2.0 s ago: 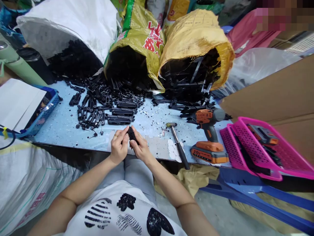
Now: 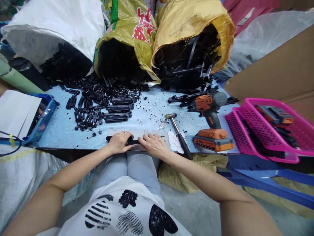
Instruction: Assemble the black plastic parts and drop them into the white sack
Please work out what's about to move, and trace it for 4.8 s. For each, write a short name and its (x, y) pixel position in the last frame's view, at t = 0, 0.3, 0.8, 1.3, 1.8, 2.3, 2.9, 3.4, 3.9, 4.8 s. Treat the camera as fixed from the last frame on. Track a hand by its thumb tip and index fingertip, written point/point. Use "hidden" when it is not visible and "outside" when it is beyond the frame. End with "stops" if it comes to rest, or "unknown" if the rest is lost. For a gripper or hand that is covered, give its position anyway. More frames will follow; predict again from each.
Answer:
black plastic oblong base: (120, 138) (124, 138) (121, 138) (121, 138) (122, 138) (115, 142) (125, 139) (122, 182) (118, 138) (113, 129)
short black plastic hinge link: hidden hidden (116, 145) (116, 146) (116, 145) (114, 144) (121, 160) (132, 183) hidden hidden
forked black plastic arm: (144, 141) (141, 139) (139, 139) (139, 139) (140, 140) (145, 139) (139, 141) (139, 190) (120, 139) hidden
black plastic oblong base: hidden hidden hidden hidden hidden hidden hidden hidden (118, 108) (134, 134)
left hand: (135, 145)/(132, 137) (125, 138)/(124, 129) (105, 131)/(106, 134) (112, 136)/(111, 137) (112, 135)/(112, 131) (118, 147)/(116, 152) (127, 143)/(124, 136) (115, 172)/(121, 173) (124, 147)/(124, 136) (78, 104)/(71, 100)
right hand: (140, 143)/(140, 140) (141, 143)/(143, 139) (144, 100)/(142, 100) (136, 134)/(135, 134) (135, 142)/(130, 136) (115, 148)/(110, 137) (137, 146)/(145, 138) (150, 196)/(146, 175) (118, 108)/(117, 104) (134, 137)/(131, 130)

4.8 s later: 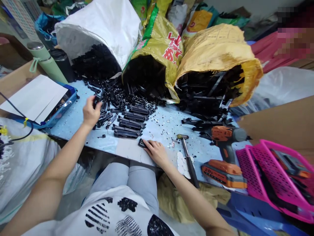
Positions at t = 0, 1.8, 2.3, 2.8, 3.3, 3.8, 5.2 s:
black plastic oblong base: (146, 146) hidden (136, 148) (132, 145) (129, 142) (128, 143) (132, 148)
short black plastic hinge link: (97, 102) hidden hidden hidden hidden hidden (122, 155)
forked black plastic arm: hidden hidden (188, 114) (169, 119) (166, 120) (150, 157) (154, 156)
right hand: (145, 148)/(143, 141) (165, 128)/(163, 122) (190, 117)/(189, 117) (172, 122)/(176, 122) (167, 127)/(168, 125) (149, 158)/(151, 155) (157, 115)/(158, 115)

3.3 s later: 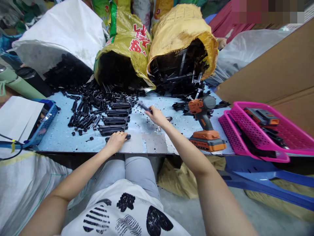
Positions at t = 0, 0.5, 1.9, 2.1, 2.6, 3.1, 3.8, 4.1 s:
black plastic oblong base: (119, 138) (117, 139) (121, 142) (122, 143) (122, 143) (122, 143) (123, 179) (127, 190)
short black plastic hinge link: hidden hidden (110, 150) (110, 151) (111, 152) (128, 144) (122, 174) (124, 187)
forked black plastic arm: (146, 108) (137, 145) (140, 144) (140, 144) (139, 146) (139, 145) (133, 184) (135, 198)
left hand: (126, 139)/(127, 134) (132, 149)/(129, 136) (105, 139)/(106, 138) (107, 140)/(109, 138) (110, 145)/(113, 140) (132, 150)/(130, 142) (107, 165)/(116, 170) (101, 179)/(122, 173)
right hand: (147, 114)/(149, 113) (136, 147)/(139, 144) (138, 107)/(139, 106) (134, 122)/(135, 119) (133, 148)/(129, 142) (135, 149)/(131, 141) (132, 172)/(136, 172) (129, 171)/(118, 161)

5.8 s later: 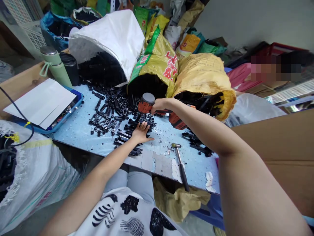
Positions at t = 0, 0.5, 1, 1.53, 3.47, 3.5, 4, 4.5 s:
orange and grey cordless drill: (161, 110) (156, 115) (150, 123) (139, 131) (183, 125) (182, 126) (179, 138) (173, 150)
left hand: (154, 139)/(149, 126) (154, 139)/(149, 126) (145, 154)/(138, 137) (145, 155)/(139, 137) (143, 128)/(144, 121) (143, 128)/(144, 121) (143, 143)/(140, 133) (135, 156)/(134, 140)
right hand: (151, 115)/(154, 114) (148, 120)/(150, 120) (143, 129)/(143, 126) (135, 135)/(136, 133) (166, 127)/(169, 124) (165, 128)/(169, 125) (165, 140)/(164, 136) (161, 149)/(160, 145)

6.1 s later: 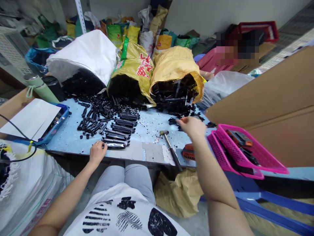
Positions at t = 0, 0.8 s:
bunch of black plastic assemblies: (121, 130) (117, 135)
right hand: (169, 126)/(172, 126) (120, 131)/(121, 125)

